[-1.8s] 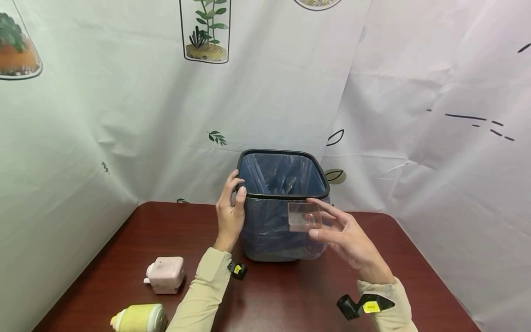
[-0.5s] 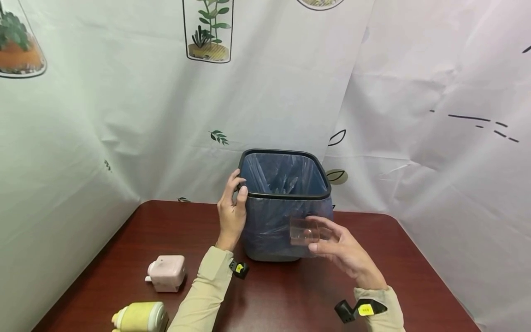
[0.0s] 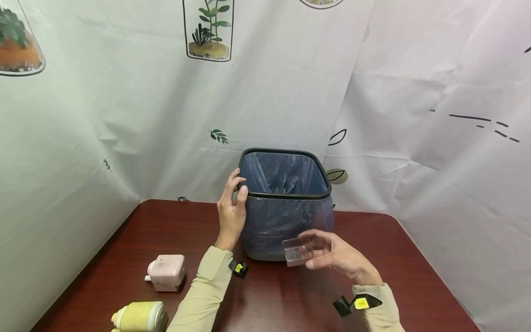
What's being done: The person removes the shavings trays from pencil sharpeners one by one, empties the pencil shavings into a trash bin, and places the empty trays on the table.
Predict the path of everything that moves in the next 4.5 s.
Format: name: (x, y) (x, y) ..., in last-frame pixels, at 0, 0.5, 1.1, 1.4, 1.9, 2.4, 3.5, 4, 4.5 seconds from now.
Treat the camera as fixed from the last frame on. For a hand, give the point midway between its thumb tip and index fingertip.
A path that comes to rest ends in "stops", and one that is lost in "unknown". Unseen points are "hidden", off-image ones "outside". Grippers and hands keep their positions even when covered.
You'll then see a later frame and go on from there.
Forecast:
clear pinkish shavings tray: (298, 251) (294, 263) (294, 271) (293, 273) (295, 278) (295, 281) stops
right hand: (302, 255) (297, 268) (297, 275) (296, 277) (298, 283) (298, 285) (300, 288) (287, 280) (273, 283)

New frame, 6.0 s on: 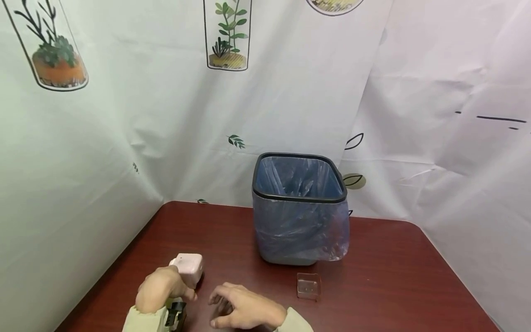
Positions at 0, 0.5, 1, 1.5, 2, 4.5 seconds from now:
yellow pencil sharpener: hidden hidden (188, 301) (200, 300) (208, 289) hidden
clear yellow shavings tray: hidden hidden (205, 306) (224, 301) (228, 290) (226, 292)
left hand: (177, 294) (171, 299) (192, 288) (205, 291) (211, 284) (188, 303)
right hand: (205, 320) (206, 323) (205, 320) (205, 312) (208, 302) (226, 298)

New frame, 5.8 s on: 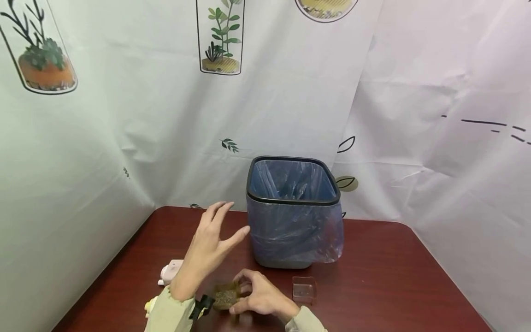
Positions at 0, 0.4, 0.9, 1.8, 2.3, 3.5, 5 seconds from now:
clear yellow shavings tray: (227, 296) (236, 292) (250, 282) (259, 281) (264, 279) (271, 265) (270, 244)
left hand: (236, 218) (241, 194) (251, 192) (253, 194) unknown
right hand: (227, 302) (237, 298) (250, 285) (260, 284) (265, 284) (274, 268) (274, 246)

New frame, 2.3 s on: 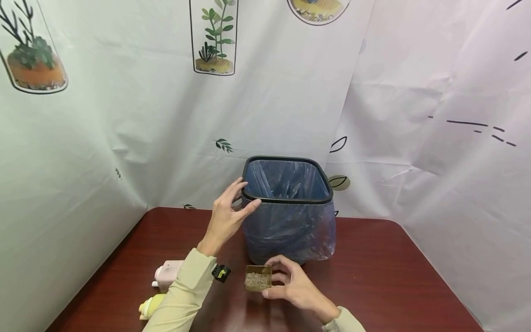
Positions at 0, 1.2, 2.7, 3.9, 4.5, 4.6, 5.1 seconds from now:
clear yellow shavings tray: (259, 278) (266, 263) (266, 243) (266, 228) (268, 211) (267, 205) (265, 189)
right hand: (261, 282) (269, 266) (269, 244) (270, 228) (271, 210) (272, 206) (269, 189)

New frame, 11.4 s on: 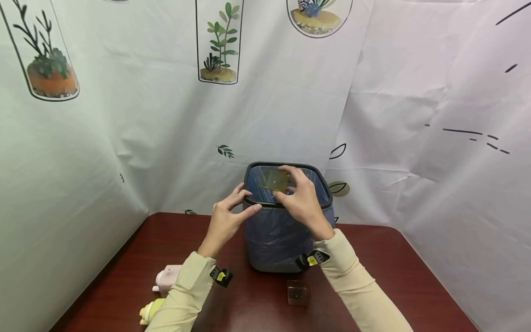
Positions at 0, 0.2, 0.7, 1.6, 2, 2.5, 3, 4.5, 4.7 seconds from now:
clear yellow shavings tray: (275, 180) (274, 180) (270, 182) (269, 187) (268, 193) (266, 205) (263, 215) (262, 243) (262, 245)
right hand: (273, 181) (273, 181) (272, 180) (273, 184) (271, 191) (270, 203) (267, 214) (265, 242) (265, 246)

